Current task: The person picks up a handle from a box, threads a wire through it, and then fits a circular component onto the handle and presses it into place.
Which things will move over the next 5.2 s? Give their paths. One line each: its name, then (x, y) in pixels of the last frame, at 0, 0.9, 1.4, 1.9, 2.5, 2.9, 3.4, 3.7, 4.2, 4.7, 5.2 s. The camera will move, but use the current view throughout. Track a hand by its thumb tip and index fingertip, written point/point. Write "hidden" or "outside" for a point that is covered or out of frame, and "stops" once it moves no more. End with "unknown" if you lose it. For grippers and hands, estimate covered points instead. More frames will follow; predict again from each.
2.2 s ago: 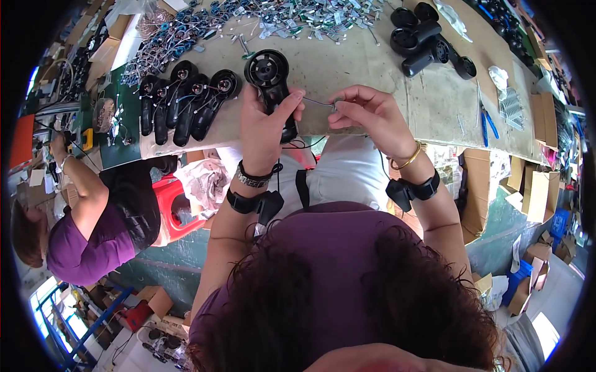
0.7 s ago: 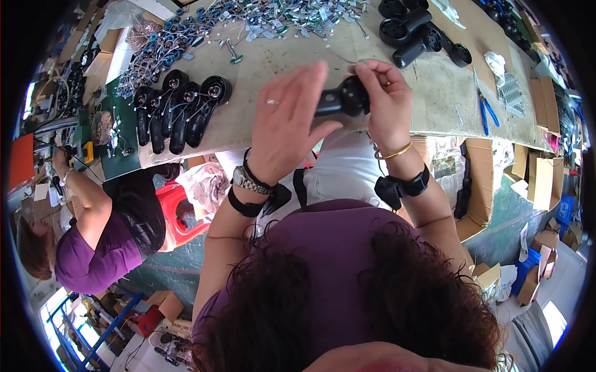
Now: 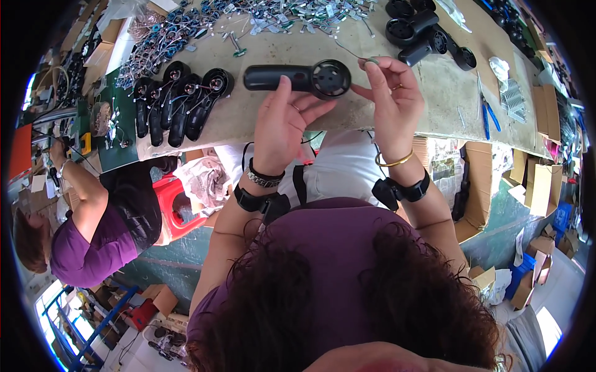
black plastic fan handle: (298, 79) (286, 83) (283, 81) (282, 78) (286, 84) (297, 77) (295, 81) (287, 75) (289, 82) (296, 85) (329, 121)
thin wire with small circuit board: (354, 54) (330, 92) (328, 94) (321, 93) (316, 106) (334, 88) (335, 93) (332, 92) (326, 91) (330, 89) hidden
left hand: (289, 79)/(313, 76) (290, 87)/(298, 82) (303, 96)/(293, 78) (305, 94)/(290, 74) (308, 100)/(288, 79) (321, 94)/(301, 73) (320, 97)/(298, 72) (314, 96)/(301, 76) (313, 99)/(295, 76) (317, 102)/(304, 80) (321, 115)/(336, 104)
right hand: (369, 69)/(371, 61) (346, 99)/(348, 82) (343, 100)/(345, 83) (332, 102)/(333, 87) (330, 111)/(330, 100) (344, 93)/(345, 85) (342, 98)/(343, 90) (333, 94)/(334, 83) (334, 97)/(336, 86) (333, 95)/(336, 85) (346, 83)/(341, 73)

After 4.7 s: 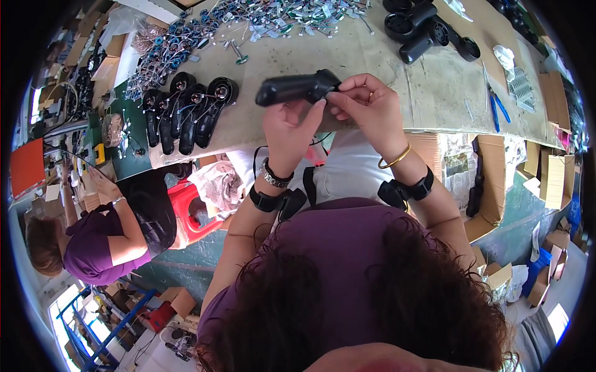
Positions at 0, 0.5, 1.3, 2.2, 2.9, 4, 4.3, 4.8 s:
black plastic fan handle: (298, 89) (332, 123) (331, 109) (334, 109) (344, 108) (338, 108) (328, 101) (335, 109)
round motor coil with lead: hidden hidden hidden hidden hidden (307, 69) (329, 77) (345, 84)
left hand: (319, 105)/(305, 84) (325, 118)/(336, 107) (329, 109)/(327, 100) (226, 12)/(221, 9) (275, 5)/(276, 0) (307, 76)/(304, 61) (326, 87)/(323, 73) (343, 90)/(344, 79)
right hand: (336, 97)/(338, 87) (347, 84)/(342, 74) (347, 82)/(347, 65) (350, 82)/(350, 67) (359, 83)/(356, 70) (360, 84)/(357, 68) (354, 79)/(349, 64) (355, 83)/(349, 68)

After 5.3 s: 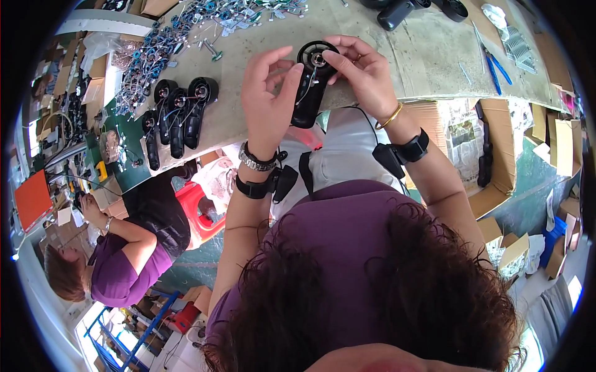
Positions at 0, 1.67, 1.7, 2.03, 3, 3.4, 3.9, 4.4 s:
black plastic fan handle: (311, 86) (317, 82) (317, 82) (317, 84) (322, 85) (320, 86) (313, 79) (287, 84)
round motor coil with lead: (318, 60) (324, 58) (325, 58) (324, 59) (329, 60) (329, 60) (325, 54) (302, 63)
left hand: (303, 69)/(294, 51) (332, 91)/(306, 50) (335, 95)/(309, 53) (334, 94)/(304, 50) (332, 96)/(305, 50) (332, 96)/(304, 50) (322, 88)/(311, 57) (297, 97)/(294, 78)

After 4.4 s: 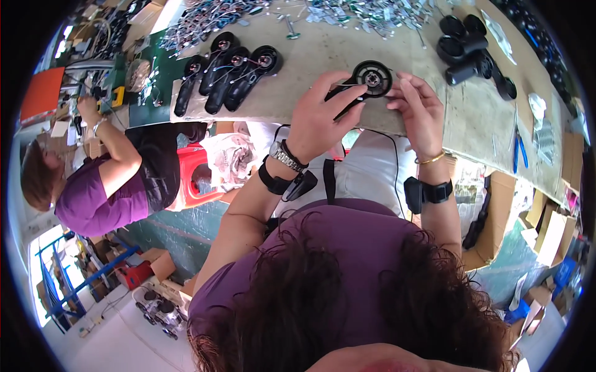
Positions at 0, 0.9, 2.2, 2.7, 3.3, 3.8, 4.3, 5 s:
black plastic fan handle: (352, 90) (279, 79) (265, 67) stops
round motor coil with lead: (372, 79) (300, 67) (284, 51) stops
black plastic fan handle: (462, 46) (462, 46) (469, 40) (345, 88) (331, 82) (327, 77) (331, 77) (328, 58)
thin wire with small circuit board: hidden hidden hidden hidden hidden hidden (411, 3) (371, 68)
left hand: (356, 106)/(363, 89) (285, 91)/(265, 62) (366, 102)/(371, 89) (347, 76)/(363, 88) (340, 83)/(339, 75) (328, 77)/(344, 78) (334, 78)/(349, 78) (351, 72)/(349, 67)
right hand: (406, 84)/(398, 74) (406, 88)/(400, 80) (476, 27)/(483, 18) (349, 155)/(329, 153) (398, 1)/outside outside (401, 5)/(407, 3) (392, 76)/(393, 67)

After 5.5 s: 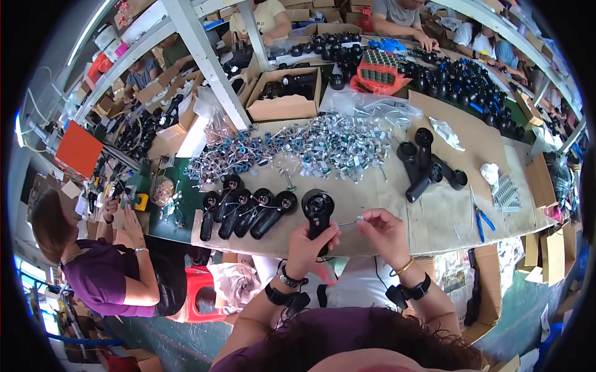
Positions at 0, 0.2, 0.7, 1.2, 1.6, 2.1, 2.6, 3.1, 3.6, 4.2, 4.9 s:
black plastic fan handle: (319, 220) (319, 218) (333, 230) (334, 228) (364, 253) (362, 228) (335, 227) (329, 226) (320, 222) stops
thin wire with small circuit board: (349, 222) (351, 223) (356, 233) (374, 206) (366, 208) (384, 191) (356, 226) (365, 225) (359, 223) (346, 234) (342, 237)
left hand: (334, 228)/(334, 226) (334, 228)/(334, 225) (341, 241)/(340, 235) (351, 236)/(353, 235) (369, 258)/(369, 262) (352, 230)/(364, 229) (340, 227)/(353, 216) (329, 227)/(341, 217) (322, 222)/(332, 218) (327, 228)/(331, 222) (331, 231)/(328, 221)
right hand: (362, 224)/(362, 217) (364, 225)/(365, 218) (370, 233)/(369, 227) (386, 216)/(387, 210) (381, 213)/(382, 209) (392, 205)/(397, 200) (364, 234)/(366, 227) (377, 235)/(380, 226) (372, 235)/(377, 225) (360, 250)/(357, 245) (355, 258)/(350, 251)

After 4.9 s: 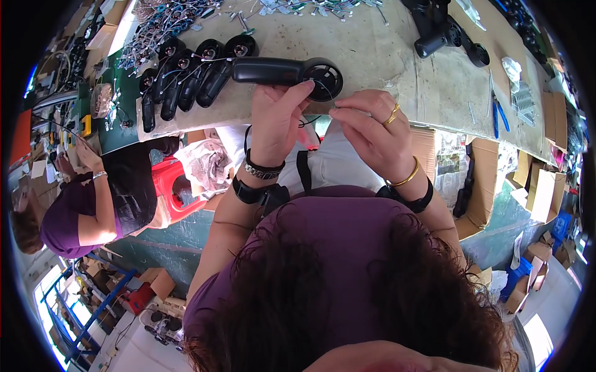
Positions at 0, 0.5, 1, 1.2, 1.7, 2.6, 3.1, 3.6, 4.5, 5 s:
black plastic fan handle: (288, 73) (288, 73) (289, 72) (291, 72) (305, 70) (308, 69) (321, 91) (341, 107) (343, 86) (346, 98)
thin wire with small circuit board: (327, 92) (325, 93) (319, 96) (322, 95) (338, 88) (341, 84) (343, 81) (344, 77) (345, 75) hidden
left hand: (309, 83)/(303, 70) (309, 85)/(302, 71) (308, 84)/(300, 72) (310, 85)/(302, 72) (323, 86)/(315, 68) (329, 92)/(317, 68) (326, 97)/(327, 82) (331, 94)/(337, 71) (319, 18)/(315, 5) outside
right hand: (347, 122)/(339, 113) (344, 124)/(338, 115) (339, 128)/(332, 119) (340, 121)/(333, 112) (353, 102)/(348, 91) (359, 104)/(345, 92) (367, 87)/(357, 76) (365, 76)/(355, 67) (367, 63)/(363, 48) (370, 69)/(367, 54)

